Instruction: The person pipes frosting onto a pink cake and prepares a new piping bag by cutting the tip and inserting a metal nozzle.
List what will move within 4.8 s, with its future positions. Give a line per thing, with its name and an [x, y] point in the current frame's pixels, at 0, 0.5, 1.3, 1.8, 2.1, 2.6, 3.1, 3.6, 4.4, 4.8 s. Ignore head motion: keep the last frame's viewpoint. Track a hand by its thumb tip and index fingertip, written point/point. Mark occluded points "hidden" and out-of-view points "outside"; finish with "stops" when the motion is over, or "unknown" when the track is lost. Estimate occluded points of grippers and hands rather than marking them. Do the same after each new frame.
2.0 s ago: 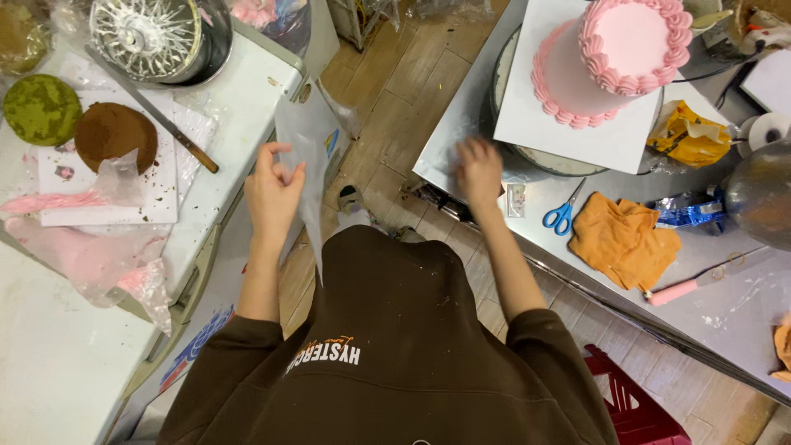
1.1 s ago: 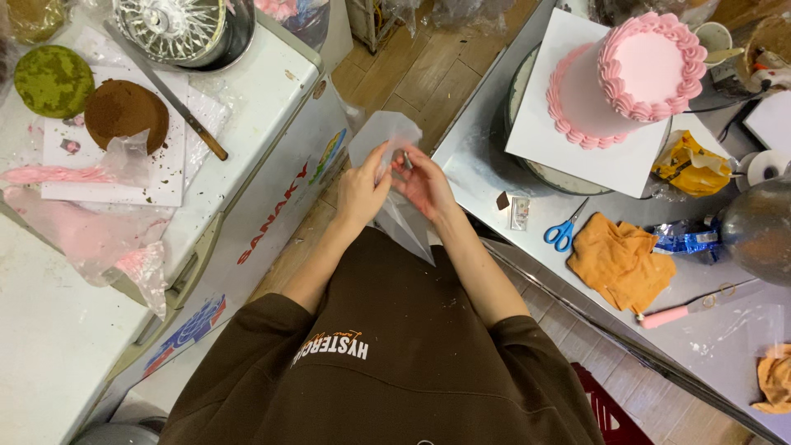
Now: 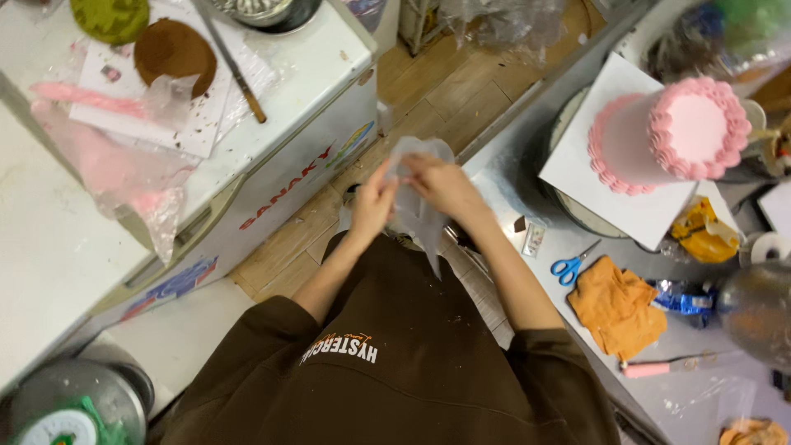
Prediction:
clear new piping bag: [418, 198] [313, 226] [184, 306] [211, 286] [223, 282] [248, 271] [345, 264] [440, 244] [402, 292] [402, 296]
metal piping nozzle: hidden hidden hidden hidden hidden hidden hidden [397, 158] [340, 184] [338, 188]
bag of pink frosting: [130, 179] [130, 179] [119, 173] [157, 190] [29, 194] [251, 224] [395, 270] [433, 228] [385, 265] [384, 270]
used clear piping bag with pink smears: [99, 161] [99, 161] [124, 150] [114, 154] outside [30, 221] stops
left hand: [396, 180]/[392, 157] [297, 229]/[277, 192] [167, 322]/[164, 318] [192, 294]/[190, 268] [201, 288]/[187, 267] [223, 270]/[202, 240] [331, 253]/[328, 211] [431, 326]/[463, 301] [339, 222]/[370, 208] [338, 234]/[371, 220]
right hand: [410, 181]/[404, 161] [352, 204]/[347, 189] [129, 193]/[144, 188] [166, 203]/[166, 172] [29, 198]/[21, 175] [276, 236]/[261, 207] [407, 280]/[395, 251] [425, 232]/[423, 214] [389, 279]/[381, 261] [392, 284]/[382, 267]

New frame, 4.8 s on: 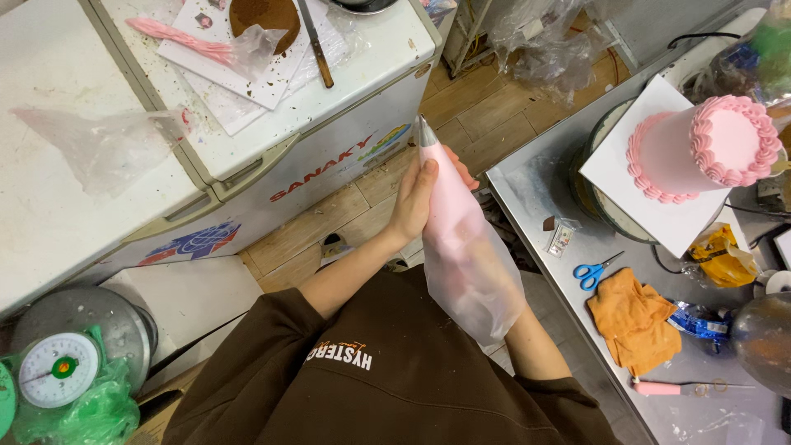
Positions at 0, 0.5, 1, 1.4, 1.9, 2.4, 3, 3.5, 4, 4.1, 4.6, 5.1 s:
clear new piping bag: [465, 241] [465, 242] [512, 222] [571, 286] [541, 243] [642, 292] [780, 310] [769, 329] [747, 348] [744, 356] [718, 295] [709, 318]
metal piping nozzle: [425, 130] [415, 133] [380, 124] [450, 171] hidden hidden hidden hidden [650, 242] [655, 252] [660, 203] [674, 229]
bag of pink frosting: [455, 210] [453, 215] [475, 196] [532, 252] [534, 237] [632, 283] [752, 298] [730, 288] [714, 311] [714, 322] [706, 272] [700, 293]
pink cake on white board: [698, 148] [698, 148] [698, 148] [698, 148] [698, 148] [698, 148] [698, 148] [698, 148] [698, 148] [698, 148] [698, 148] [681, 153]
left hand: [429, 160]/[454, 159] [431, 172]/[453, 161] [441, 166]/[440, 139] [494, 228]/[514, 202] [504, 247]/[547, 193] [582, 273]/[676, 242] [676, 338]/[740, 339] [668, 272]/[713, 243] [675, 188]/[693, 147] [657, 155]/[657, 148] [692, 260]/[674, 254] [596, 223]/[618, 188]
right hand: [451, 234]/[439, 223] [449, 230]/[443, 214] [581, 272]/[591, 262] [524, 276]/[538, 262] [549, 245]/[555, 222] [597, 261]/[594, 231] [712, 275]/[686, 250] [782, 314]/[729, 303] outside/[757, 355] outside/[757, 366] [762, 316]/[758, 290] [736, 325]/[739, 317]

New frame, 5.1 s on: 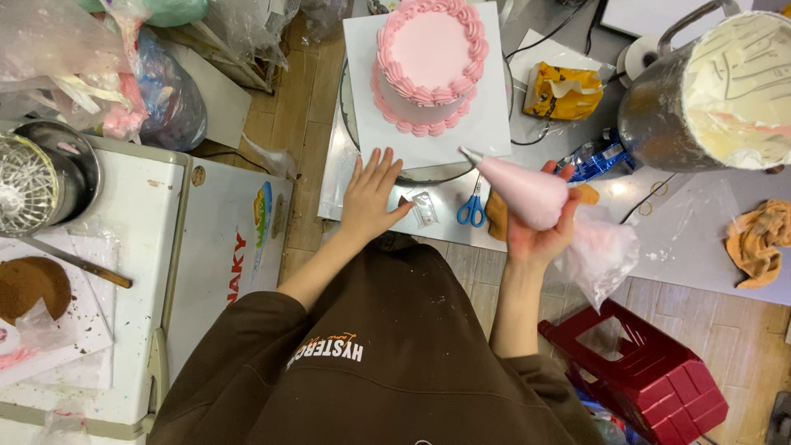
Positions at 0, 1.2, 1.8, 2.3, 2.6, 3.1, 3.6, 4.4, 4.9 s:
clear new piping bag: [556, 213] [557, 186] [558, 181] [558, 181] [558, 181] [563, 179] stops
metal piping nozzle: [471, 155] [464, 122] [464, 122] [460, 122] [462, 122] [466, 120] stops
bag of pink frosting: [534, 195] [525, 160] [525, 159] [521, 157] [523, 157] [526, 156] stops
right hand: [580, 202]/[577, 193] [592, 169]/[556, 177] [591, 165]/[555, 174] [590, 162]/[554, 171] [592, 162]/[556, 169] [596, 160]/[558, 169] stops

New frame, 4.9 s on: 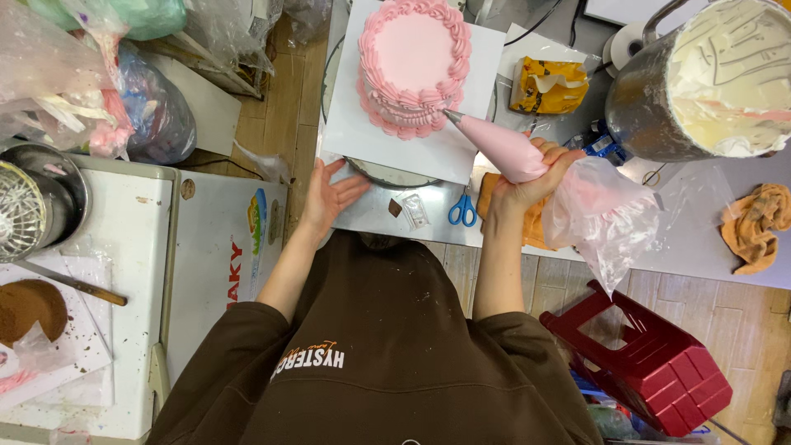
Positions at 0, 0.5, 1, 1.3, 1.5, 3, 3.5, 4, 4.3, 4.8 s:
clear new piping bag: [554, 176] [558, 179] [564, 182] [566, 183] [568, 183] [569, 194] [571, 196] [568, 200] stops
metal piping nozzle: [452, 116] [457, 118] [463, 117] [467, 116] [470, 115] [472, 129] [472, 132] [467, 135] stops
bag of pink frosting: [515, 153] [518, 156] [523, 158] [527, 159] [530, 159] [531, 169] [532, 174] stops
pink cake on white board: [414, 68] [417, 68] [420, 68] [422, 69] [422, 69] [424, 79] [424, 82] [421, 85] [420, 88] [417, 91]
left hand: [315, 161]/[342, 160] [308, 159]/[338, 157] [312, 160]/[343, 159] [312, 160]/[343, 160] [312, 160]/[343, 160] [296, 161]/[329, 159] [308, 165]/[339, 163] [306, 167]/[335, 159] [305, 166]/[335, 160] [298, 162]/[332, 159]
right hand: [585, 157]/[549, 168] [588, 160]/[551, 170] [593, 160]/[556, 171] [599, 163]/[561, 172] [603, 164]/[564, 171] [601, 175]/[564, 183] [604, 178]/[566, 187] [596, 175]/[560, 189] stops

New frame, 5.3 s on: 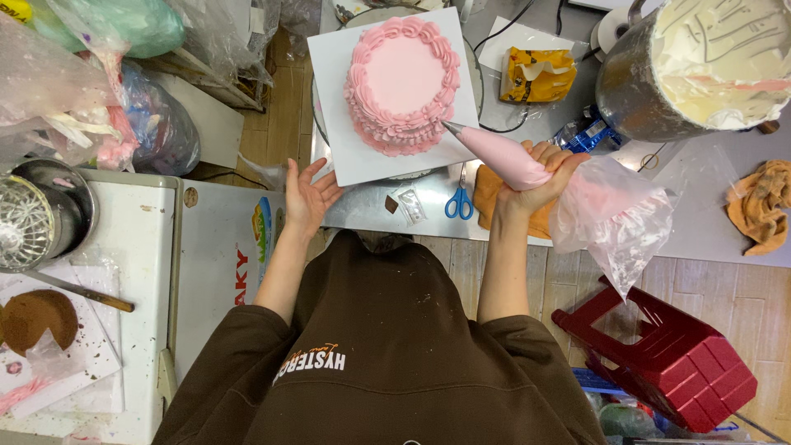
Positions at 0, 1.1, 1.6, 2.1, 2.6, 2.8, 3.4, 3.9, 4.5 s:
clear new piping bag: [559, 184] [553, 183] [549, 180] [544, 177] [541, 174] [542, 173] [543, 165] [547, 159] [570, 185]
metal piping nozzle: [452, 127] [446, 131] [442, 130] [436, 129] [434, 127] [436, 125] [436, 119] [435, 112] [490, 124]
bag of pink frosting: [515, 163] [509, 162] [505, 160] [501, 158] [498, 156] [500, 154] [499, 147] [500, 140] [550, 167]
pink cake on white board: [402, 85] [392, 87] [389, 86] [387, 83] [383, 82] [384, 81] [382, 77] [383, 73] [401, 68]
left hand: [289, 161]/[325, 160] [278, 160]/[322, 157] [277, 161]/[321, 157] [280, 162]/[326, 159] [271, 162]/[321, 155] [273, 161]/[323, 156] [260, 164]/[315, 148] [271, 159]/[325, 156] [256, 151]/[305, 134]
right hand: [590, 156]/[552, 174] [580, 154]/[545, 171] [577, 151]/[541, 167] [573, 147]/[536, 165] [568, 144]/[534, 162] [569, 141]/[535, 162] [571, 135]/[535, 156] [574, 128]/[537, 148] [624, 183]/[582, 140]

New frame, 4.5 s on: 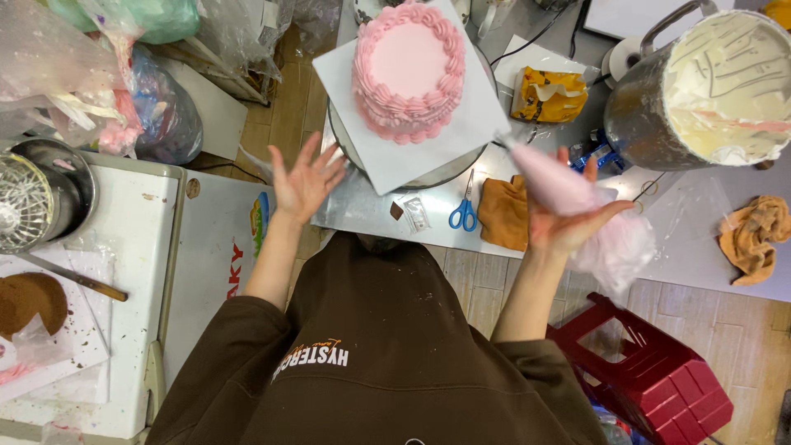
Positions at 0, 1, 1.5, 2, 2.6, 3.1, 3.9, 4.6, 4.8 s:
clear new piping bag: [581, 208] [588, 228] [458, 248] [240, 304] [426, 279] [605, 159] [607, 103] [617, 99] [617, 99]
metal piping nozzle: [507, 141] [465, 197] [345, 241] [174, 361] [309, 258] [463, 148] [478, 120] [486, 128] [487, 120]
bag of pink frosting: [562, 188] [537, 212] [407, 240] [210, 324] [372, 262] [535, 148] [545, 107] [552, 111] [553, 107]
pink cake on white board: [408, 73] [408, 73] [408, 73] [408, 73] [408, 73] [408, 73] [427, 67] [436, 74] [435, 79]
left hand: [271, 148]/[319, 134] [283, 197]/[307, 182] [257, 288]/[269, 276] outside [214, 326]/[229, 314] [338, 192]/[363, 186] [308, 150]/[331, 139] [308, 152]/[336, 147] [318, 160]/[354, 161]
right hand: [634, 210]/[596, 164] [603, 193]/[576, 210] [443, 218]/[429, 223] [205, 290]/[212, 301] [393, 251]/[384, 227] [583, 120]/[561, 136] [587, 67]/[564, 91] [595, 66]/[568, 95] [598, 64]/[573, 90]

